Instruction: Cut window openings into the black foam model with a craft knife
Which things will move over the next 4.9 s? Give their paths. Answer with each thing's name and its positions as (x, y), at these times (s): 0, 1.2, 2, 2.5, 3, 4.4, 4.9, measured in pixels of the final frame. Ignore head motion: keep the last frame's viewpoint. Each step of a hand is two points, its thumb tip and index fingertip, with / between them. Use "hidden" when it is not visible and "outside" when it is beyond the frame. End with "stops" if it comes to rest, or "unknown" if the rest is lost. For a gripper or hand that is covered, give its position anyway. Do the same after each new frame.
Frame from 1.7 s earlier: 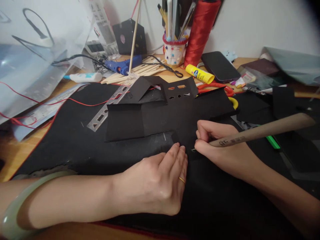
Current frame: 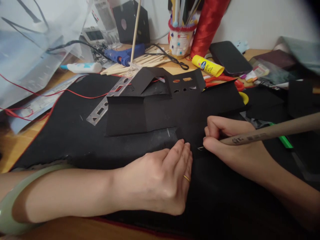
craft knife with long beige handle: (261, 135) outside outside (310, 136) (294, 129) (282, 122) (284, 120)
black cross-shaped foam model sheet: (188, 119) hidden (174, 158) (183, 159) (181, 147) (182, 150) (181, 151)
right hand: (209, 138)/(226, 142) (236, 115)/(248, 129) (269, 99)/(246, 122) (229, 127)/(239, 138) (226, 129)/(242, 133) (220, 125)/(237, 132) (221, 123)/(237, 131)

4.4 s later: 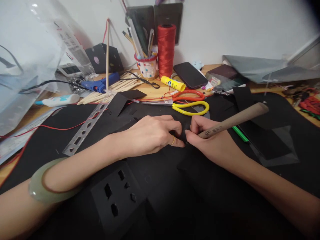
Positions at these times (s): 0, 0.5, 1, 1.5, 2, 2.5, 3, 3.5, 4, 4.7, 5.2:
craft knife with long beige handle: (226, 124) (226, 122) (229, 124) (233, 126) (236, 126) (239, 125) (234, 127) (237, 126) (250, 112) outside hidden
black cross-shaped foam model sheet: (159, 163) (158, 164) (159, 165) (160, 164) (160, 165) (161, 165) (161, 165) (161, 165) (156, 166) (162, 173) (198, 169)
left hand: (170, 137)/(186, 146) (164, 136)/(185, 148) (165, 136)/(184, 146) (166, 138)/(185, 146) (169, 139)/(184, 146) (169, 138)/(185, 146) (169, 138)/(185, 146) (168, 138)/(185, 146) (178, 150)/(186, 133) (162, 112)/(156, 116) (151, 160)/(137, 173)
right hand: (188, 133)/(199, 137) (188, 131)/(199, 137) (190, 134)/(201, 137) (193, 135)/(202, 137) (194, 136)/(204, 138) (195, 137)/(205, 139) (196, 137)/(206, 139) (195, 137)/(206, 139) (205, 119)/(224, 124) (294, 57)/(296, 84) unknown

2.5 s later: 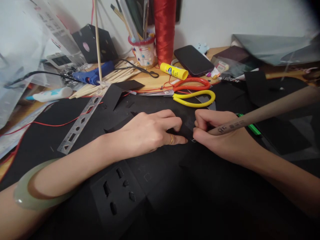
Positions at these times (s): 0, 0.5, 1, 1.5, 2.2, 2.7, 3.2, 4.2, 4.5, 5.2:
craft knife with long beige handle: (255, 117) (249, 119) (252, 117) (271, 100) hidden hidden (217, 120) (193, 126) (186, 122) (191, 124)
black cross-shaped foam model sheet: (161, 163) (161, 162) (161, 163) (156, 164) (161, 175) (204, 170) (200, 167) (191, 159) stops
left hand: (169, 133)/(188, 141) (169, 133)/(188, 141) (169, 133)/(188, 142) (180, 146)/(189, 127) (159, 102)/(153, 108) (150, 159)/(135, 173) (160, 194)/(162, 177) (159, 196)/(161, 178) (160, 196)/(161, 177) (160, 196)/(161, 174)
right hand: (199, 131)/(212, 134) (201, 131)/(213, 134) (199, 131)/(212, 134) (212, 110)/(235, 116) unknown

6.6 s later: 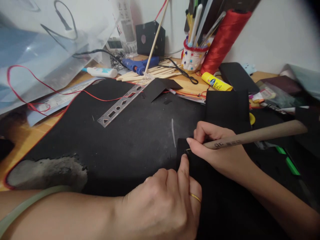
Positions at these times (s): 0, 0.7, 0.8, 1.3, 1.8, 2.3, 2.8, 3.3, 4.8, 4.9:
craft knife with long beige handle: (244, 138) (250, 147) (250, 146) (246, 141) (248, 136) (245, 135) (246, 135) (255, 129) (252, 126) (254, 125)
left hand: (186, 197)/(185, 180) (188, 192)/(186, 178) (190, 192)/(187, 177) (189, 196)/(188, 179) (188, 198)/(190, 181) (191, 193)/(191, 178) (189, 194)/(190, 180) (185, 166)/(186, 163) unknown
right hand: (190, 140)/(205, 147) (195, 144)/(208, 149) (195, 144)/(208, 149) (196, 144)/(208, 149) (194, 143)/(209, 148) (193, 143)/(208, 148) (192, 141)/(209, 148) (193, 132)/(212, 142) (199, 128)/(212, 141) (201, 126)/(212, 139)

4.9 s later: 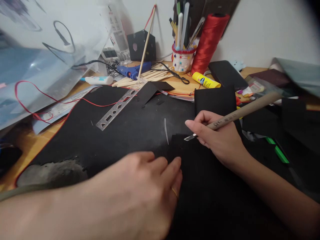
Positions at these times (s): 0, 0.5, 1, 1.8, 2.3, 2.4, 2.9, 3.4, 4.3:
craft knife with long beige handle: (233, 117) hidden (281, 123) (225, 145) (220, 143) (219, 142) (222, 142) (225, 146) (230, 149)
black cross-shaped foam model sheet: (218, 165) (223, 163) (215, 149) (207, 150) (206, 149) (206, 148) stops
left hand: (175, 181)/(180, 172) (174, 195)/(183, 172) (187, 207)/(191, 182) (183, 213)/(186, 181) (183, 208)/(186, 180) (182, 206)/(185, 178) stops
right hand: (187, 122)/(199, 133) (242, 84)/(246, 96) unknown

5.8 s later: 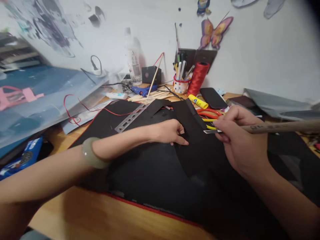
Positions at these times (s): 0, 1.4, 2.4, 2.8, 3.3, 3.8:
craft knife with long beige handle: (262, 128) (238, 131) (217, 141) (214, 137) (217, 142) (218, 142)
black cross-shaped foam model sheet: (200, 143) (172, 129) stops
left hand: (190, 142)/(181, 139) (180, 160)/(184, 145) (184, 172)/(187, 159) stops
right hand: (215, 120)/(231, 132) (199, 121)/(205, 127) (186, 141)/(195, 146) (184, 140)/(193, 145) (185, 142)/(194, 146) (186, 144)/(195, 147)

